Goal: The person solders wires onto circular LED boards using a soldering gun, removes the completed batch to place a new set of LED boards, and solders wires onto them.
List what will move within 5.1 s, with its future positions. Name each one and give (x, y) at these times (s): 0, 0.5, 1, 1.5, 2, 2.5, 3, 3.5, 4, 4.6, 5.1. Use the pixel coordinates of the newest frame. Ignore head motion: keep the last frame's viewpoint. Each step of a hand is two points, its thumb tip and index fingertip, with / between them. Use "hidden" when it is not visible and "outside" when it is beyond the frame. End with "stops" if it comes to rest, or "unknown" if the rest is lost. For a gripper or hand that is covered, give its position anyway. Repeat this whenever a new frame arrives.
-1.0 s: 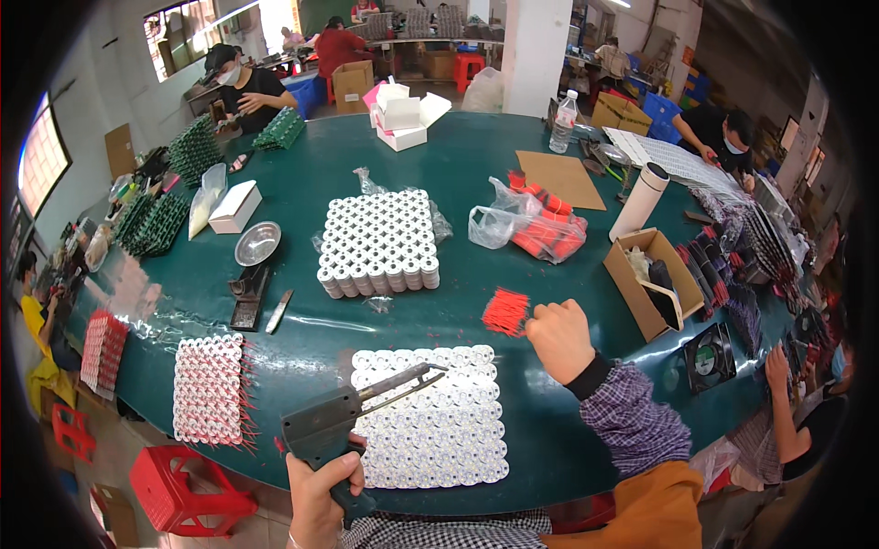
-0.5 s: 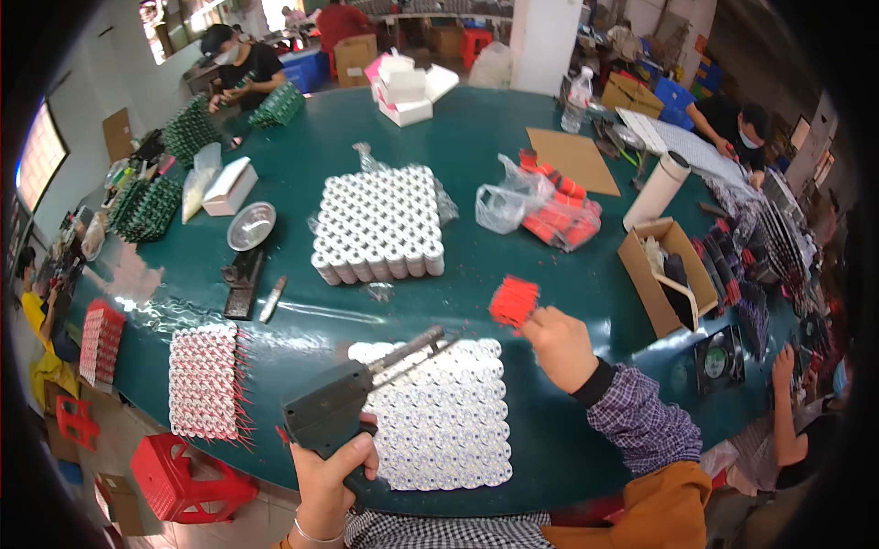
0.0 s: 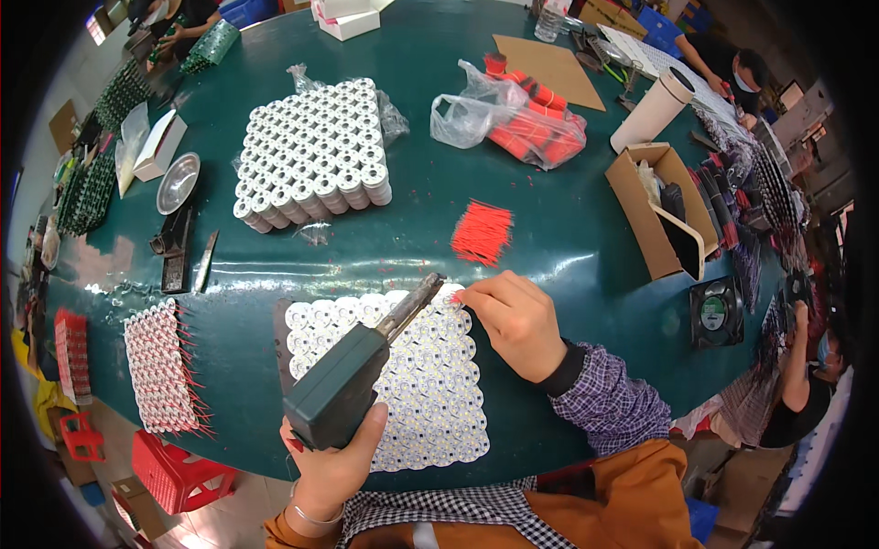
dark green soldering gun: (350, 371) (374, 370) (378, 369) (359, 376) (361, 382) (369, 381) (347, 394) (365, 400) (377, 399) (354, 409) (367, 410)
small bunch of red wires: (457, 298) (454, 303) (454, 303) (455, 303) (446, 311) (447, 310) (448, 311) (456, 327) (455, 329) (453, 333) (449, 335)
left hand: (379, 413)/(344, 371) (395, 405)/(375, 393) (396, 399)/(380, 390) (384, 406)/(371, 395) (383, 411)/(367, 402) (386, 411)/(372, 402) (372, 419)/(356, 408) (389, 428)/(372, 416) (393, 428)/(378, 416) (378, 433)/(363, 420) (382, 440)/(353, 420)
right hand: (477, 308)/(468, 298) (475, 314)/(467, 299) (474, 316)/(467, 299) (475, 317)/(467, 300) (469, 321)/(457, 309) (467, 324)/(461, 308) (467, 324)/(462, 310) (475, 336)/(467, 322) (477, 337)/(466, 324) (474, 341)/(463, 328) (471, 351)/(464, 330)

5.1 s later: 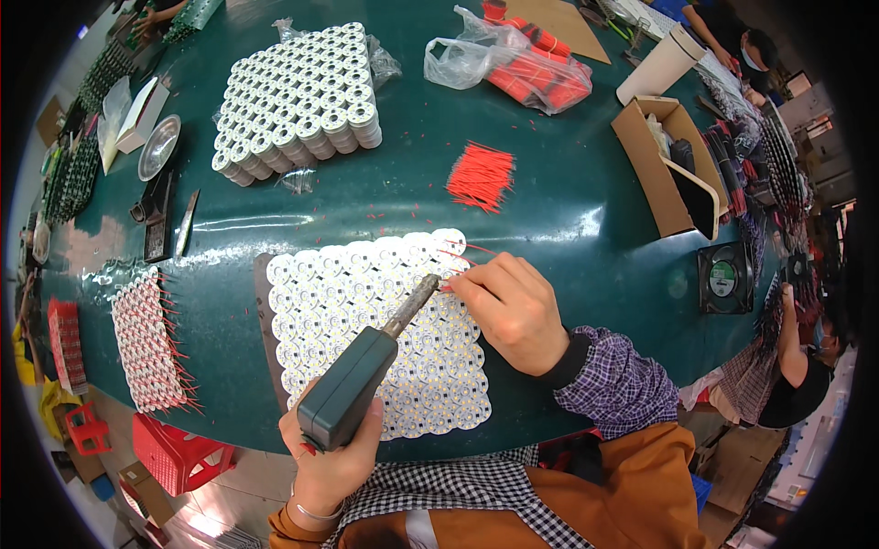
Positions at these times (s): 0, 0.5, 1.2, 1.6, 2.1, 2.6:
dark green soldering gun: (357, 373) (345, 382) (361, 390) (365, 390) (372, 390) (356, 394)
small bunch of red wires: (446, 287) (446, 287) (457, 303) stops
left hand: (375, 406)/(342, 385) (371, 407)/(356, 395) (383, 418)/(366, 403) (385, 421)/(371, 408) stops
right hand: (471, 305)/(463, 282) (470, 299)/(459, 282) (483, 321)/(474, 299) stops

